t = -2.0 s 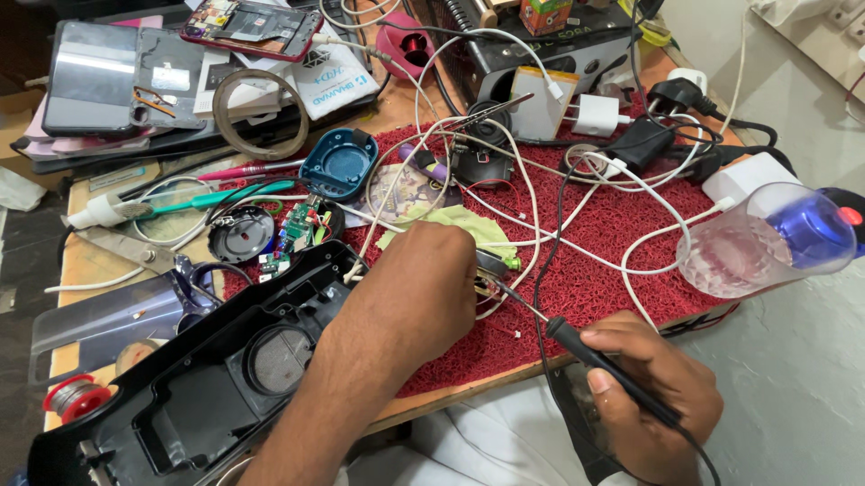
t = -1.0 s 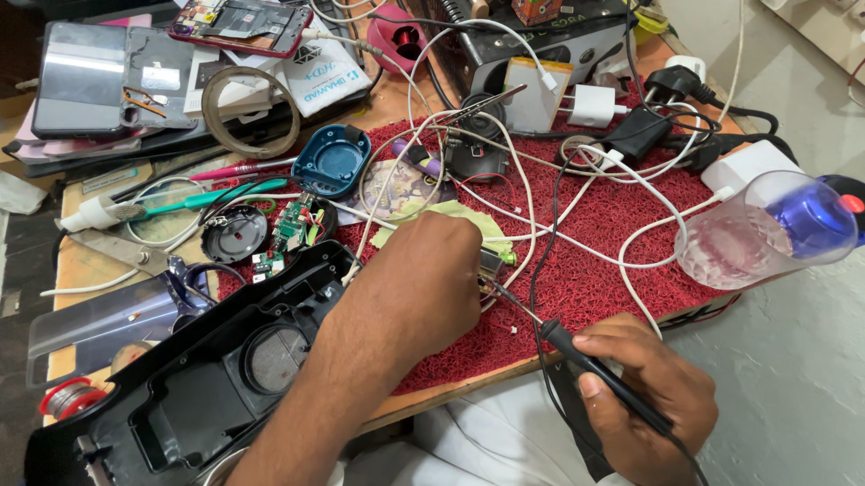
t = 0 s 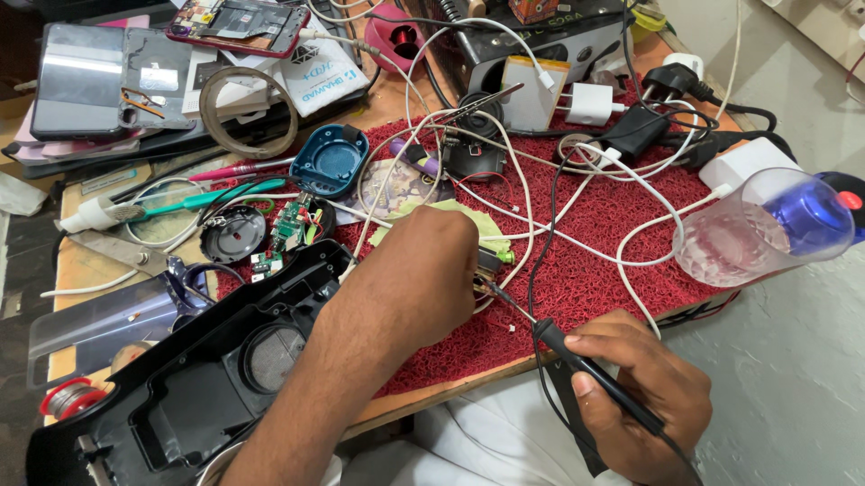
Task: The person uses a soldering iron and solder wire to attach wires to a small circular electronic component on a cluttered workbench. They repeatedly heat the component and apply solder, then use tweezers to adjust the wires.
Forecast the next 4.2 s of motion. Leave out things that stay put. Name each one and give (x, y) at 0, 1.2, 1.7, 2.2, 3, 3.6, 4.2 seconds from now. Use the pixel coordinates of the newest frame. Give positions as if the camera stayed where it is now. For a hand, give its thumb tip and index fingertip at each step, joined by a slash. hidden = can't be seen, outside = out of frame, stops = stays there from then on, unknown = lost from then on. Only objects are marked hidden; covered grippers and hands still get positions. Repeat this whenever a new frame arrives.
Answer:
black-handled soldering iron: (565, 350) (563, 366) (560, 365) (559, 368) (562, 367) (564, 366) (572, 372)
left hand: (449, 281)/(451, 277) (470, 280)/(474, 267) (469, 293)/(474, 269) (471, 293)/(477, 269) (470, 292)/(479, 277) (469, 293)/(481, 276) (464, 297)/(478, 279)
right hand: (580, 371)/(584, 338) (577, 385)/(580, 352) (575, 384)/(580, 353) (575, 386)/(579, 355) (575, 386)/(581, 358) (580, 384)/(585, 353) (587, 391)/(593, 356)

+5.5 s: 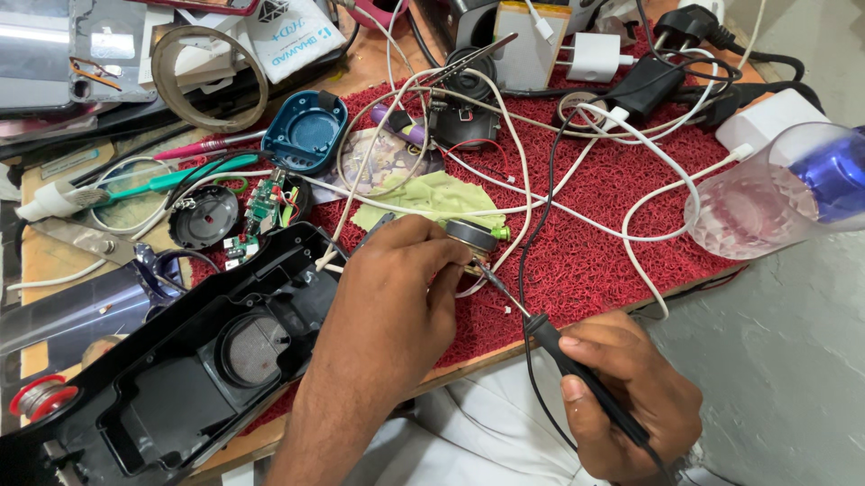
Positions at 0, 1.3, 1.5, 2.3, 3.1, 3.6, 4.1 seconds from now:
black-handled soldering iron: (557, 350) (564, 340) (568, 338) (565, 337) (565, 350) (573, 369) (621, 341)
left hand: (451, 276)/(467, 257) (448, 274)/(469, 219) (451, 275)/(468, 221) (451, 264)/(460, 217) (419, 299)/(415, 256) unknown
right hand: (574, 371)/(578, 337) (580, 366)/(581, 340) (589, 368)/(584, 338) (589, 362)/(588, 336) (591, 383)/(583, 341) (609, 392)/(596, 361) (596, 373)/(580, 348)

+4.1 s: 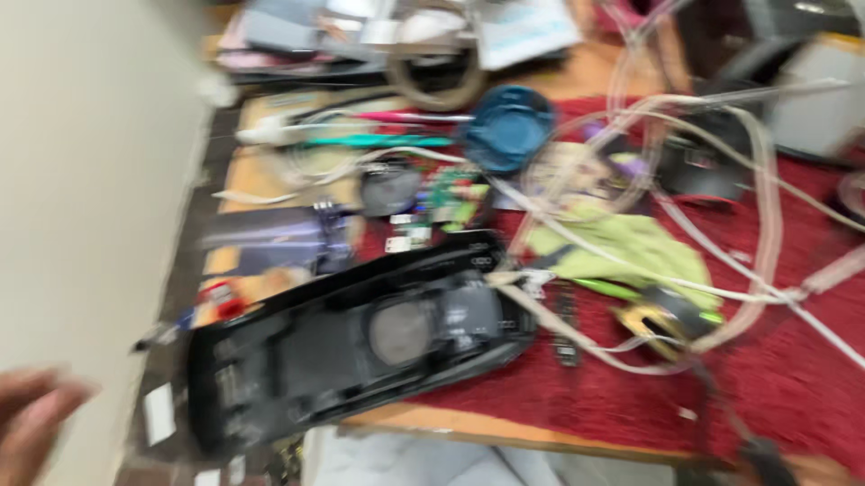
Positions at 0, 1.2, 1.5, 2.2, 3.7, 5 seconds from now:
black-handled soldering iron: (760, 459) (695, 440) (714, 450) (708, 454) stops
red spool of solder wire: (223, 300) (236, 361) (240, 377) (498, 337) (527, 327) (535, 327)
thin white and pink speaker wires: (569, 329) (569, 329) (569, 329) (569, 329) (598, 325) (601, 325)
right hand: (711, 481)/(699, 444) (723, 476)/(735, 442) outside/(738, 462) outside/(740, 470) outside/(743, 463) outside/(747, 463)

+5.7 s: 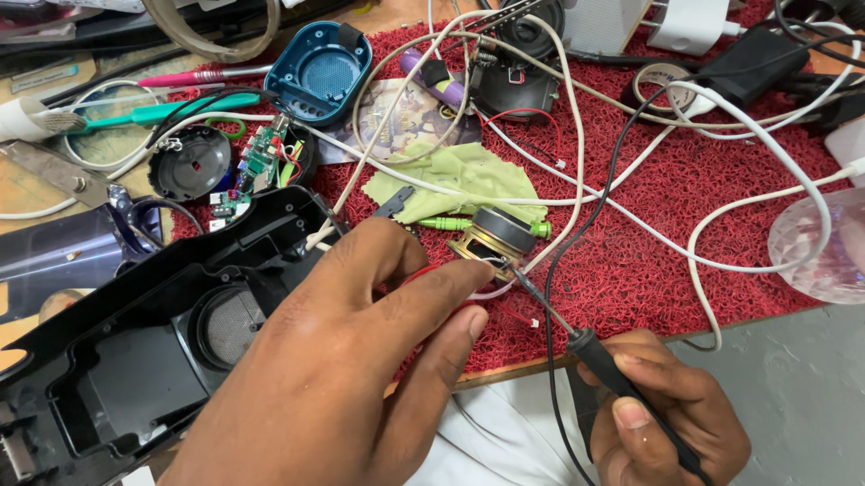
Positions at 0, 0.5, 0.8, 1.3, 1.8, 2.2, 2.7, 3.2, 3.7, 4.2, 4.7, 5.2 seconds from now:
red spool of solder wire: (418, 275) (422, 273) (419, 274) (431, 270) (427, 263) (421, 256) hidden hidden hidden hidden (426, 265) hidden
thin white and pink speaker wires: (493, 263) (497, 263) (496, 264) (498, 287) (499, 286) (496, 285) (490, 286) (492, 287) (504, 285) (499, 285) (495, 288) (504, 286)
left hand: (472, 333)/(482, 276) (474, 333)/(484, 276) (471, 330)/(480, 271) (487, 327)/(495, 267) (484, 316)/(489, 260) (470, 313)/(476, 259) (470, 313)/(476, 263) (475, 319)/(480, 265) (488, 314)/(493, 263) (481, 319)/(490, 264) (479, 321)/(480, 267) (485, 314)/(491, 263)

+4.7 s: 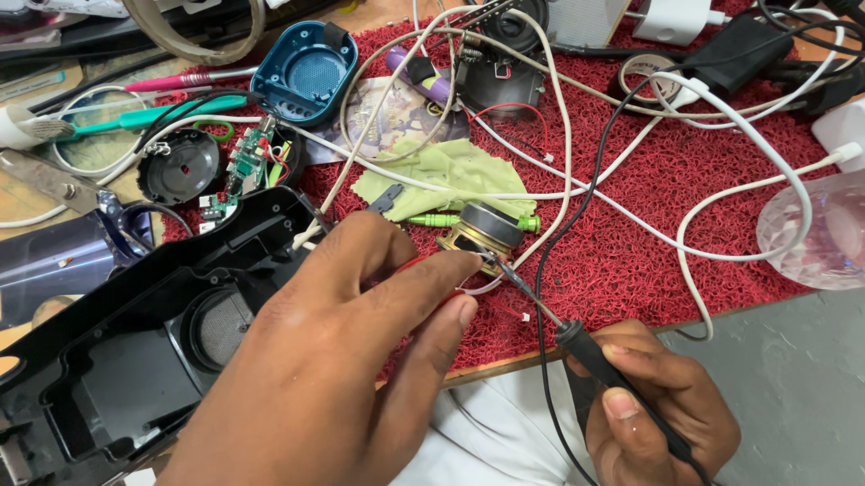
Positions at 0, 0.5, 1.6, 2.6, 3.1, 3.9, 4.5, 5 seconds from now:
black-handled soldering iron: (588, 355) (589, 356) (591, 355) (590, 356) (590, 356) (592, 357) (593, 357) (596, 331)
red spool of solder wire: (408, 266) hidden (411, 258) (415, 258) (416, 258) hidden hidden outside
thin white and pink speaker wires: (477, 286) (486, 284) (471, 268) (484, 257) (486, 257) (485, 256) (464, 253) (464, 253)
left hand: (462, 320)/(463, 266) (468, 313)/(473, 262) (461, 309)/(463, 264) (466, 319)/(467, 270) (467, 311)/(468, 262) (471, 321)/(472, 271) (430, 338)/(432, 286) outside
right hand: (621, 395)/(617, 363) (620, 395)/(616, 363) (623, 395)/(618, 362) (623, 396)/(619, 361) (622, 397)/(617, 361) (624, 401)/(618, 361) (625, 399)/(622, 358) (606, 359)/(594, 327)

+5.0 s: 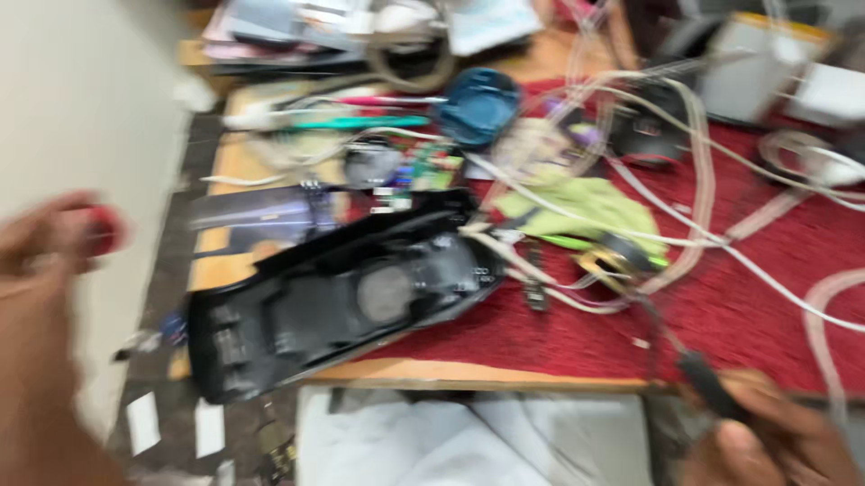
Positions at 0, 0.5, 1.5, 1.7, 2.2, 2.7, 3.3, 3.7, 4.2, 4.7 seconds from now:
black-handled soldering iron: (711, 386) (712, 367) (701, 393) (700, 393) (701, 393) (702, 395) stops
red spool of solder wire: (95, 229) (237, 232) (273, 214) stops
left hand: (121, 220)/(122, 204) (240, 237)/(228, 208) (602, 283)/(603, 267) (604, 281)/(601, 268) (601, 280)/(599, 270) (606, 284)/(623, 177) (600, 283)/(634, 196) (599, 276)/(621, 202) (609, 282)/(630, 219) (622, 276)/(644, 216)
right hand: (720, 417)/(710, 382) (690, 366)/(688, 344) (723, 431)/(730, 403) (725, 432)/(730, 403) (722, 432)/(730, 404) (723, 435)/(732, 404) (721, 436)/(728, 404) (726, 439)/(731, 407) stops

